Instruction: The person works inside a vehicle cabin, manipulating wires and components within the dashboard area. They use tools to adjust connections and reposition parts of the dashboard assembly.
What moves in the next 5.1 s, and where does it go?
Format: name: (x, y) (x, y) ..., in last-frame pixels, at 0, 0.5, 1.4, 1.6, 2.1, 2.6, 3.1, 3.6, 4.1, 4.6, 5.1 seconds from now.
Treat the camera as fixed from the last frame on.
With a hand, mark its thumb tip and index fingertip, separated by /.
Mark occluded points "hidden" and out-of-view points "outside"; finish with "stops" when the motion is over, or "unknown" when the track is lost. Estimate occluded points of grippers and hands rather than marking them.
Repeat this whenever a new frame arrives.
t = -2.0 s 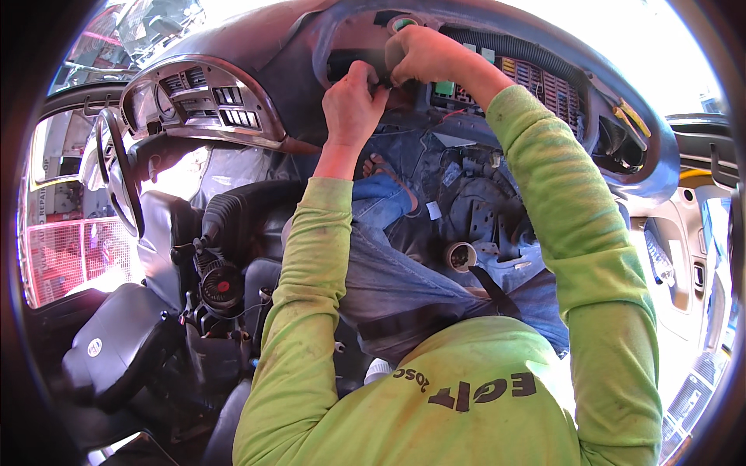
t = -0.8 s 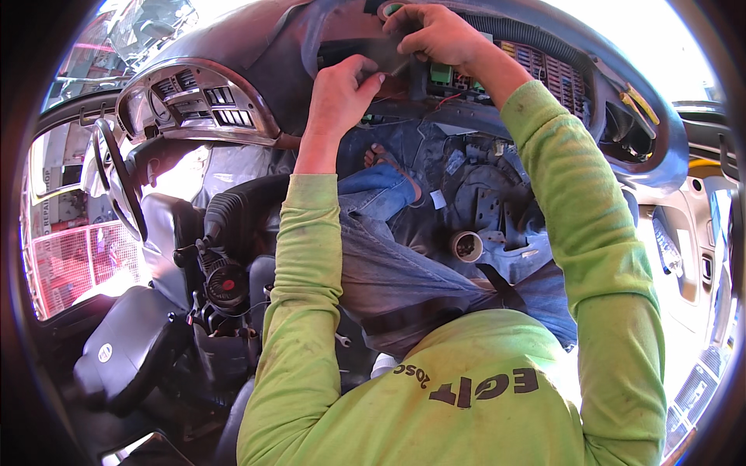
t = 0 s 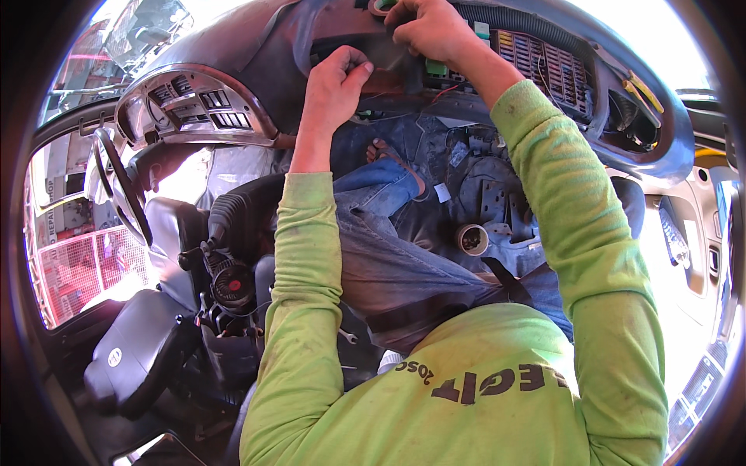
dark taped wire bundle: (377, 63) (375, 61) (384, 76) (382, 77) (384, 72) (387, 74) (383, 71) (378, 58) (374, 61) (374, 63) (380, 59)
left hand: (369, 67)/(363, 64) (367, 65)/(361, 62) (377, 80)/(383, 81) (372, 78)/(378, 76) (376, 63)/(381, 77) (379, 68)/(375, 76) (375, 65)/(365, 62) (374, 63)/(360, 57) (381, 66)/(365, 61) (379, 71)/(364, 66) (379, 68)/(373, 61)
right hand: (399, 33)/(391, 26) (395, 32)/(387, 23) (402, 49)/(385, 39) (399, 54)/(380, 48) (412, 72)/(390, 65) (419, 80)/(402, 77) (408, 81)/(394, 72) (394, 39)/(382, 31) (391, 51)/(386, 53) (396, 50)/(386, 49) (402, 59)/(398, 46)

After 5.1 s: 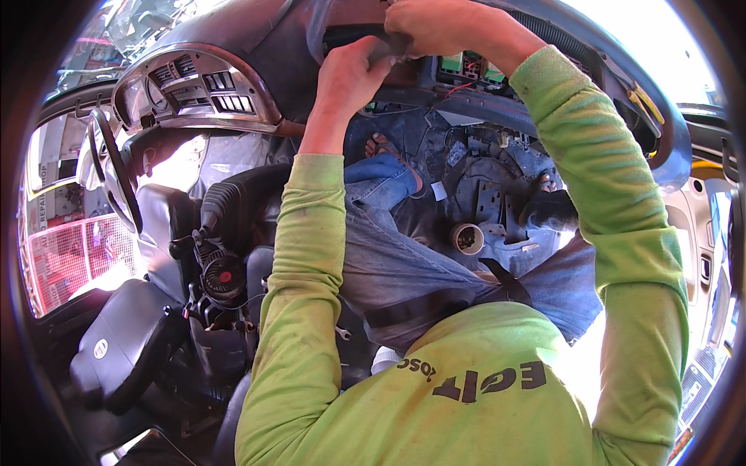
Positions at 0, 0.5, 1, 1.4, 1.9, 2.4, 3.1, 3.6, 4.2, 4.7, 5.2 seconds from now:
left hand: (391, 60)/(384, 53) (392, 64)/(384, 59) (390, 58)/(392, 67) (383, 67)/(377, 62) (390, 60)/(371, 52) (393, 60)/(372, 55) (396, 65)/(380, 54) (396, 63)/(384, 55) (391, 53)/(393, 66) (386, 67)/(380, 62) (386, 59)/(372, 51)
right hand: (415, 53)/(412, 40) (412, 52)/(410, 47) (415, 82)/(408, 74) (412, 48)/(412, 42) (403, 43)/(395, 42) (406, 49)/(397, 46) (403, 55)/(398, 47) (414, 55)/(408, 45) (418, 56)/(412, 46) (416, 75)/(404, 66) (415, 52)/(399, 51)

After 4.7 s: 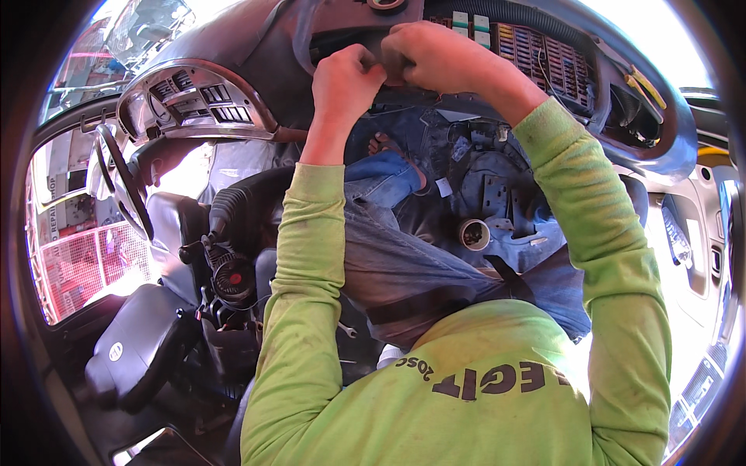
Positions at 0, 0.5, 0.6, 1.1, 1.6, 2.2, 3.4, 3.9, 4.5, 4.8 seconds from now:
right hand: (404, 74)/(392, 66) (402, 51)/(387, 51) (401, 51)/(388, 54) (393, 55)/(387, 50) (388, 61)/(381, 49) (383, 51)/(378, 43) (393, 74)/(384, 67) (396, 51)/(373, 46) (398, 59)/(381, 57) (388, 60)/(385, 51)

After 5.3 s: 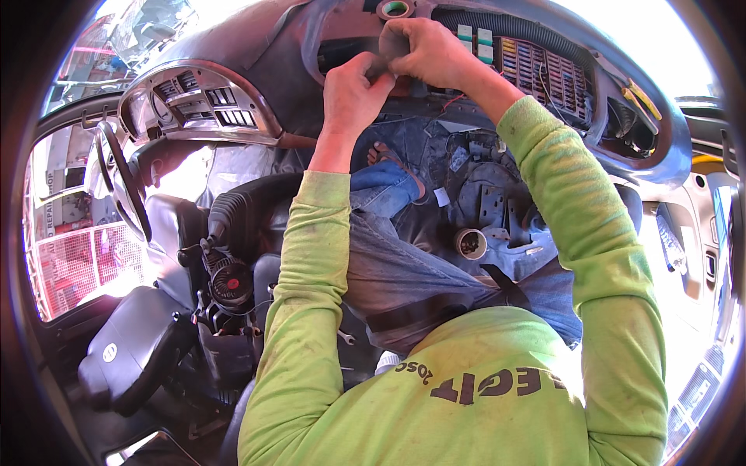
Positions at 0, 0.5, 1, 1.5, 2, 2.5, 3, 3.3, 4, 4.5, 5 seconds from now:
left hand: (390, 74)/(382, 70) (390, 72)/(381, 70) (382, 73)/(388, 73) (384, 76)/(374, 69) (384, 71)/(367, 63) (382, 75)/(374, 68) stops
right hand: (393, 66)/(388, 51) (393, 70)/(390, 59) (405, 85)/(396, 76) (405, 66)/(380, 59) (396, 67)/(381, 58) (396, 67)/(389, 54) (387, 66)/(384, 56) (387, 65)/(382, 54) (391, 66)/(388, 57) (389, 66)/(387, 59) (391, 56)/(394, 51)

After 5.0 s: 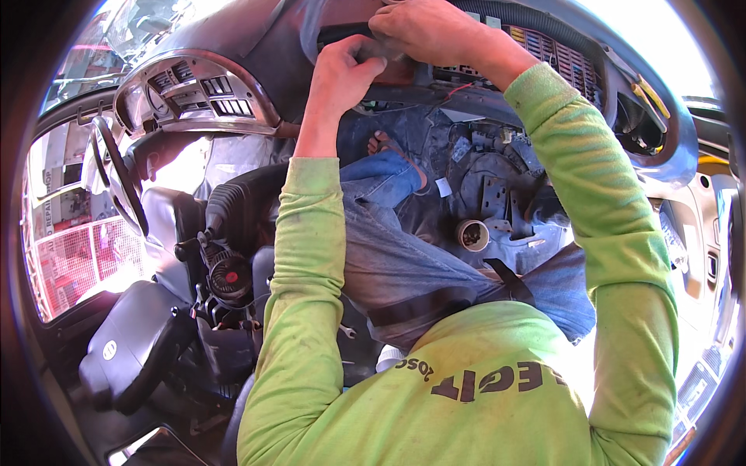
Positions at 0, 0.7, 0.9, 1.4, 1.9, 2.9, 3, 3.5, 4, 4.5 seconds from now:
dark taped wire bundle: (384, 54) (385, 53) (386, 53) (392, 59) (375, 49) (379, 62) (384, 59) (376, 60) (371, 53) (372, 39)
left hand: (381, 62)/(380, 52) (383, 60)/(379, 53) (381, 59)/(380, 57) (388, 63)/(386, 64) (380, 58)/(365, 43) (376, 58)/(382, 63) (378, 59)/(381, 63) (381, 66)/(371, 62) (377, 57)/(369, 50) (372, 39)/(364, 37)
right hand: (395, 43)/(397, 38) (397, 51)/(400, 42) (396, 49)/(397, 41) (405, 62)/(389, 50) (401, 56)/(386, 43) (405, 62)/(395, 58) (408, 64)/(398, 60) (409, 59)/(389, 50) (404, 58)/(392, 51) (514, 155)/(498, 119)

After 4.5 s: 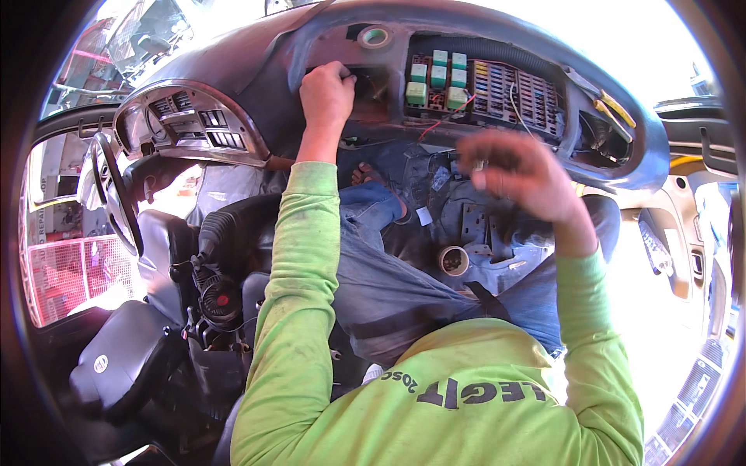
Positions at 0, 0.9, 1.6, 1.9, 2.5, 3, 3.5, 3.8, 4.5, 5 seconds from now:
black tape roll with green core: (374, 37) (374, 37) (437, 86) (528, 204) (541, 217) hidden hidden hidden (519, 162) (503, 145)
thin white wire: (516, 111) (516, 111) (516, 111) (516, 111) (516, 111) (516, 107) (501, 112) (491, 107) (487, 105) (493, 102)
left hand: (353, 77)/(346, 76) (404, 112)/(362, 89) (441, 104)/(430, 87) (515, 223)/(510, 196) (510, 214)/(506, 207) (531, 157)/(526, 136) (502, 150)/(496, 145) (488, 143)/(485, 134) (470, 132)/(468, 127) (472, 131)/(468, 119)
right hand: (475, 181)/(462, 150) (486, 254)/(486, 238) (500, 245)/(500, 216) (521, 220)/(527, 178) (522, 230)/(528, 193) (546, 218)/(543, 204) (534, 230)/(533, 222) (520, 235)/(519, 227) (510, 147)/(496, 138) (497, 125)/(494, 138)

